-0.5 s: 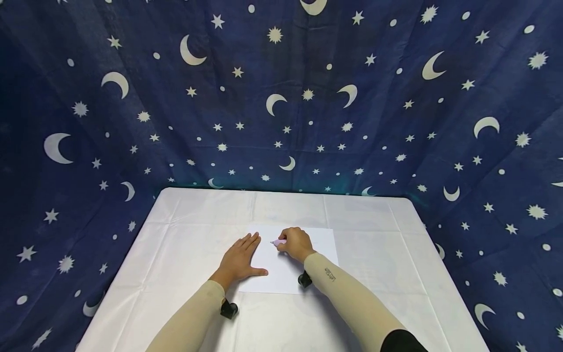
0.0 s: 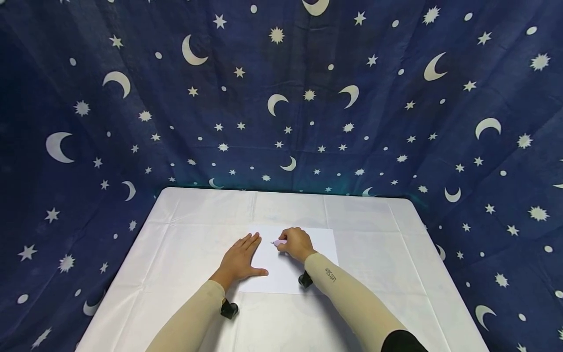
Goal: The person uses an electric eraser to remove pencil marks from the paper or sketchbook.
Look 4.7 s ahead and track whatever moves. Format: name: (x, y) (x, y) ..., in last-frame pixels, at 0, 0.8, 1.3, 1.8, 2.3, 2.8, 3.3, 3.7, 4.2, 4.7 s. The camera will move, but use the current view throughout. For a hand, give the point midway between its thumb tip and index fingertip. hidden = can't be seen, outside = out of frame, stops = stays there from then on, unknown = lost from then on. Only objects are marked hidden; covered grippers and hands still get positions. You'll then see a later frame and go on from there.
small lilac electric eraser: (280, 242) (282, 242) (281, 242) (282, 242) (286, 243) (287, 243) (299, 244) (313, 245) (343, 249) (355, 253)
right hand: (281, 246) (282, 246) (282, 246) (283, 246) (286, 246) (287, 246) (300, 247) (313, 248) (342, 251) (355, 256)

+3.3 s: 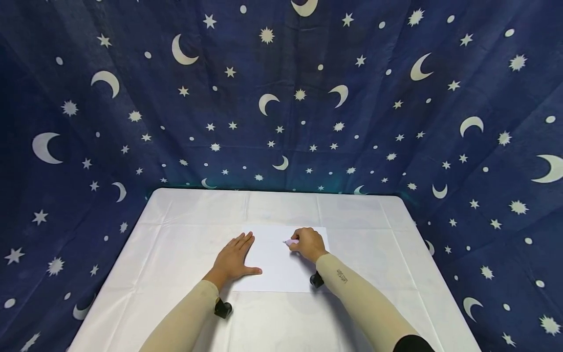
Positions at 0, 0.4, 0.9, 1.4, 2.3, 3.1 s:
small lilac electric eraser: (292, 242) (305, 243) (335, 246) (346, 250) stops
right hand: (293, 245) (306, 246) (334, 248) (347, 253) stops

